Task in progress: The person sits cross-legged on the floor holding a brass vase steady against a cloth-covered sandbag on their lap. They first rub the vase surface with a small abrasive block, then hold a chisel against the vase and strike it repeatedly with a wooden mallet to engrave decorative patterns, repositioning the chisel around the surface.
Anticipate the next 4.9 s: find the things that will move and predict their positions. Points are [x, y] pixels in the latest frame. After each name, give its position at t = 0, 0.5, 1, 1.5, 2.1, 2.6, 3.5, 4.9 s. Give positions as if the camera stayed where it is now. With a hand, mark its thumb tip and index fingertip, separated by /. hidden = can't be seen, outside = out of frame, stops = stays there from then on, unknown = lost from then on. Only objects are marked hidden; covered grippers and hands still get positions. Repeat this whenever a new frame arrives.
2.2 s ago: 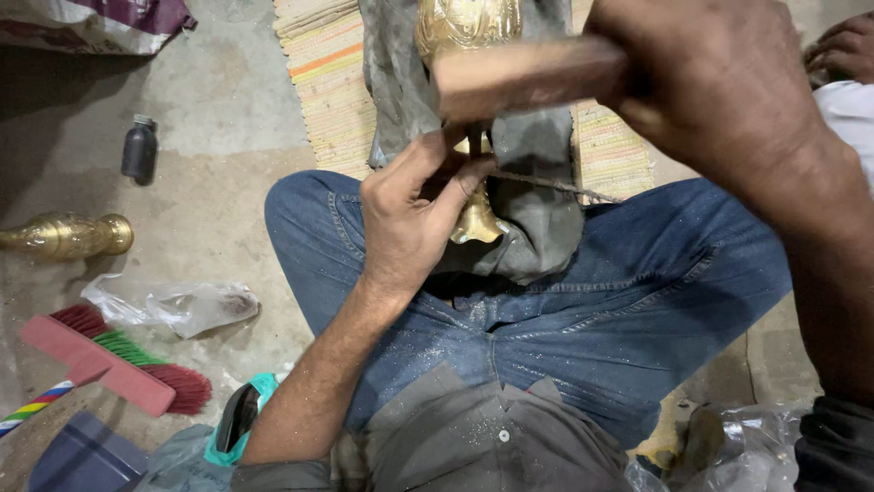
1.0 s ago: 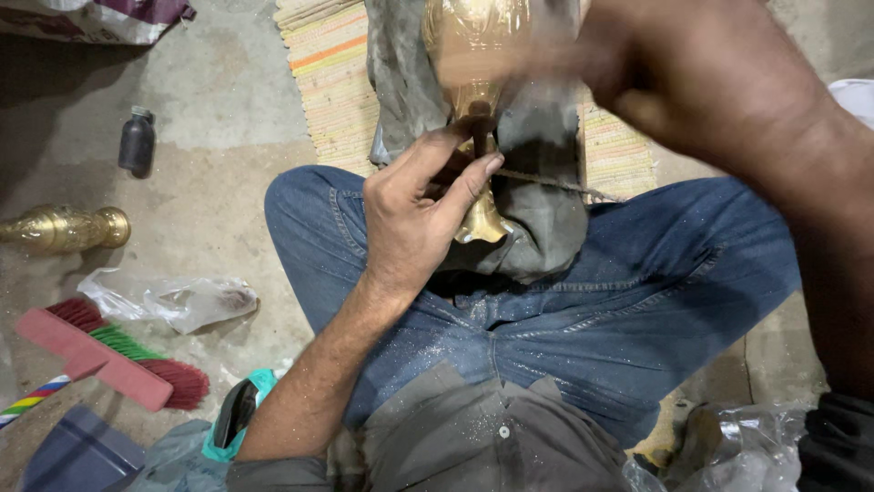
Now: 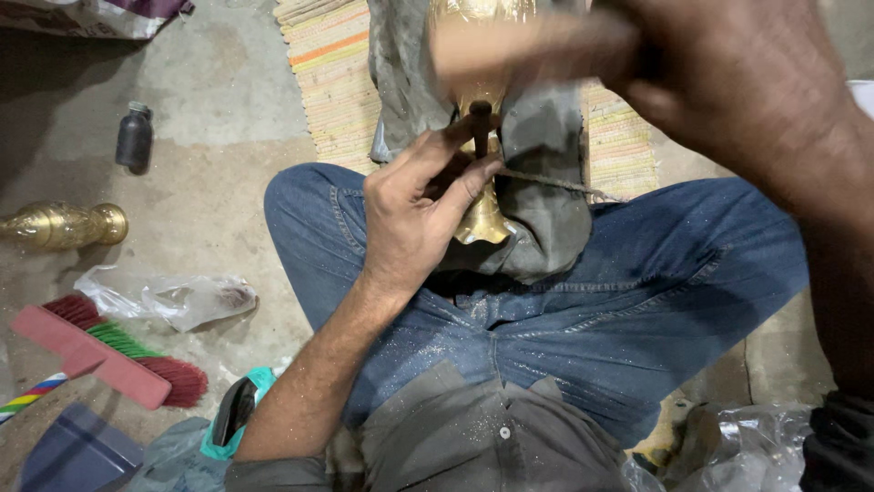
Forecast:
wooden block mallet: [560, 48] [591, 20] [584, 18] [585, 14] [552, 29] [593, 24] [557, 89] [562, 68]
dark metal chisel: [481, 137] [477, 137] [478, 139] [473, 136] [468, 139] [469, 142] [462, 168] [475, 165]
left hand: [491, 170]/[479, 133] [490, 170]/[473, 129] [491, 173]/[477, 139] [486, 170]/[471, 131] [484, 173]/[469, 134] [486, 173]/[467, 139] [487, 187]/[467, 159] [490, 193]/[477, 165]
right hand: [612, 66]/[620, 50] [602, 64]/[618, 42] [609, 80]/[617, 64] [604, 75]/[609, 42] [597, 67]/[601, 51] [592, 80]/[597, 54] [584, 107]/[589, 54] [591, 107]/[602, 61]

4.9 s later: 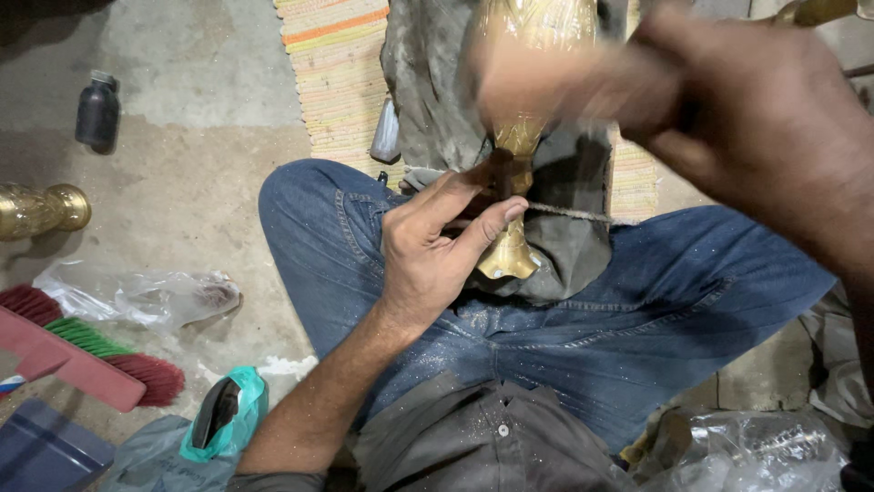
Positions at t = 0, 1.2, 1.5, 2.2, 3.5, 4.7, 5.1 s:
wooden block mallet: [601, 85] [587, 113] [602, 59] [620, 38] [588, 66] [577, 109] [648, 21]
dark metal chisel: [501, 180] [499, 186] [502, 184] [498, 176] [490, 177] [489, 184] [461, 176]
engraved brass vase: [523, 120] [523, 120] [523, 120] [523, 120] [523, 120] [523, 120] [527, 100]
left hand: [516, 212]/[503, 180] [517, 213]/[503, 171] [513, 212]/[500, 178] [512, 212]/[501, 171] [507, 212]/[494, 182] [502, 215]/[493, 179] [491, 204]/[481, 161]
right hand: [626, 129]/[646, 84] [626, 121]/[646, 75] [618, 120]/[630, 67] [603, 119]/[628, 99] [610, 113]/[616, 54] [621, 111]/[626, 62] [641, 41]/[665, 32]

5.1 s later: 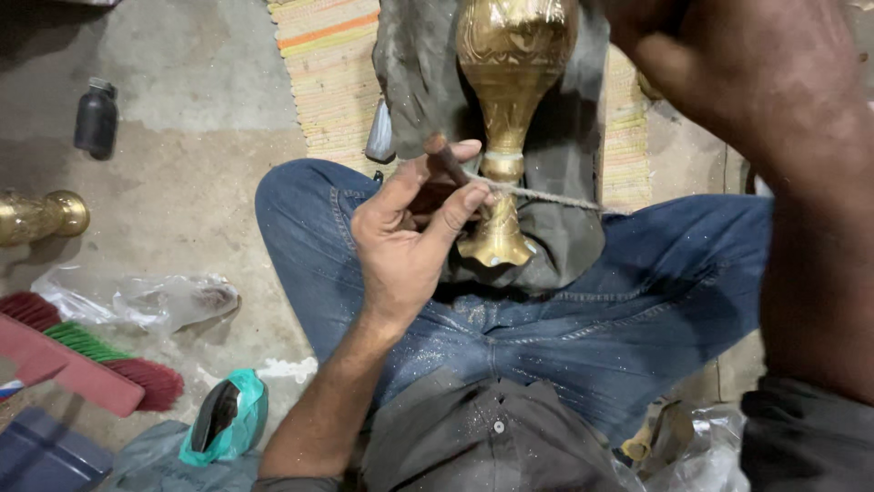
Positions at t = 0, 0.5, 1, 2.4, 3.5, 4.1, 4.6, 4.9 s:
wooden block mallet: [628, 14] hidden hidden [585, 85] [570, 184] [577, 447] [596, 309] [603, 254]
dark metal chisel: [451, 167] [450, 154] [499, 157] [474, 171] [460, 157] [402, 173] [408, 183] [420, 179]
left hand: [481, 194]/[470, 152] [472, 176]/[465, 135] [510, 186]/[500, 134] [503, 187]/[480, 157] [466, 188]/[460, 151] [428, 195]/[418, 170] [432, 207]/[420, 180] [440, 204]/[429, 177]

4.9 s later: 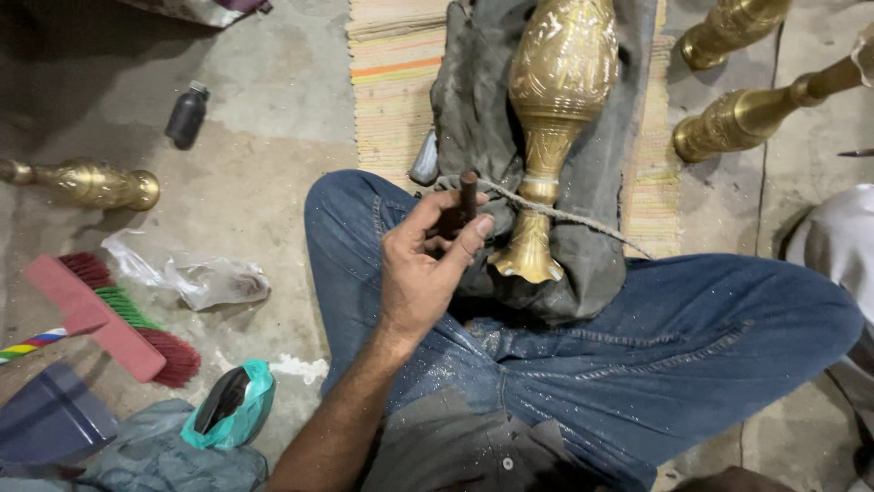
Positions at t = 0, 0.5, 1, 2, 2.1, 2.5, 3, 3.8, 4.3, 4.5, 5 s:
wooden block mallet: [631, 286] [645, 233] [618, 236] [741, 179] [729, 208] [689, 184] [686, 157] [539, 280] [724, 207] [726, 166] [744, 160]
dark metal chisel: [468, 201] [510, 181] [514, 226] [449, 152] [475, 167] [523, 174] [582, 173] [476, 158] [590, 176] [598, 168] [599, 170]
thin gray rope: [554, 212] [554, 212] [558, 248] [608, 208] stops
left hand: [483, 225]/[477, 201] [506, 205]/[500, 174] [517, 238]/[518, 206] [467, 175]/[463, 151] [500, 195]/[499, 162] [539, 200]/[524, 155] [570, 208]/[580, 160] [495, 184]/[492, 148] [585, 208]/[597, 156] [594, 205]/[596, 153] [593, 206]/[602, 155]

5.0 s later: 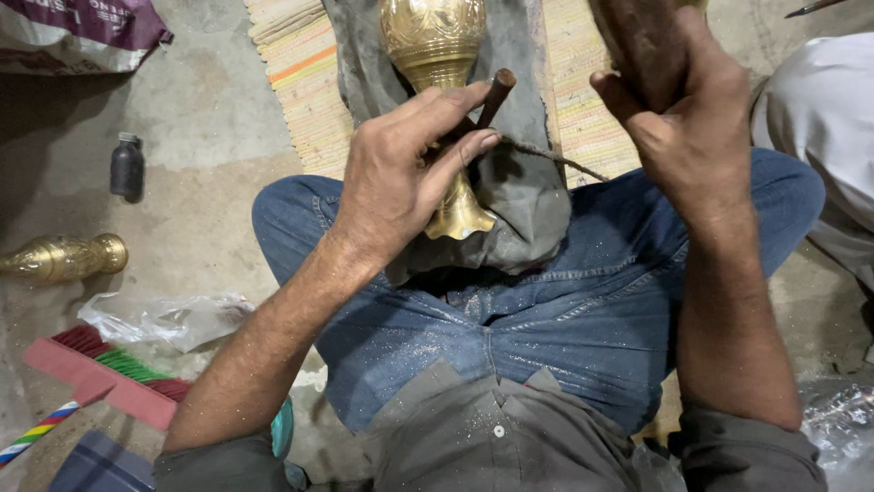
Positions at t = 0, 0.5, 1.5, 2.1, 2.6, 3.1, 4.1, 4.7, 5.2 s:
wooden block mallet: [645, 52] [629, 56] [633, 55] [625, 66] [658, 56] [600, 101] [700, 44] [602, 98] [656, 70]
dark metal chisel: [489, 108] [498, 105] [500, 107] [498, 118] [500, 121] [502, 127] [488, 129] stops
left hand: [494, 148]/[487, 91] [502, 140]/[496, 86] [502, 143]/[495, 90] [497, 156]/[496, 99] [494, 157]/[493, 106] [497, 161]/[502, 111] [486, 172]/[488, 112] [494, 162]/[496, 107] [481, 173]/[489, 117]
right hand: [600, 88]/[639, 61] [597, 97]/[626, 70] [592, 104]/[611, 86] [589, 104]/[615, 98] [595, 110]/[613, 83] [601, 107]/[627, 86] [618, 89]/[643, 79] [614, 107]/[628, 95] [602, 106]/[621, 113]

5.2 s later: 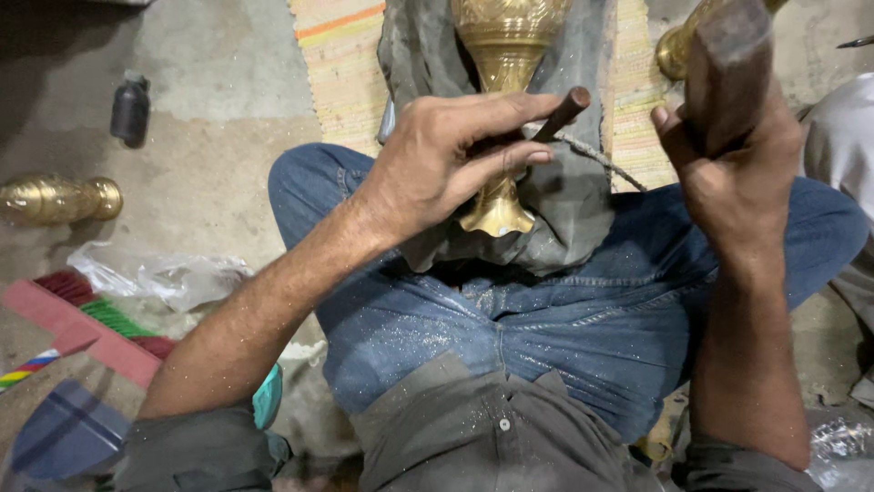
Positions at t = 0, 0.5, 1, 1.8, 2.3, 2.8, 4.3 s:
wooden block mallet: [727, 82] [782, 65] [680, 111] [788, 97] [783, 85] [692, 110] [684, 132]
dark metal chisel: [554, 122] [562, 124] [566, 129] [559, 134] [556, 137] [551, 142] [529, 157]
left hand: [539, 165]/[559, 107] [546, 160]/[565, 106] [552, 164]/[568, 108] [541, 171]/[564, 119] [537, 172]/[560, 119] [536, 173]/[557, 120] [514, 185]/[536, 141]
right hand: [662, 112]/[680, 122] [678, 125]/[710, 108] [670, 128]/[696, 124] [698, 123]/[722, 133] [700, 134]/[734, 133] [718, 145]/[756, 129] [730, 147]/[757, 146]

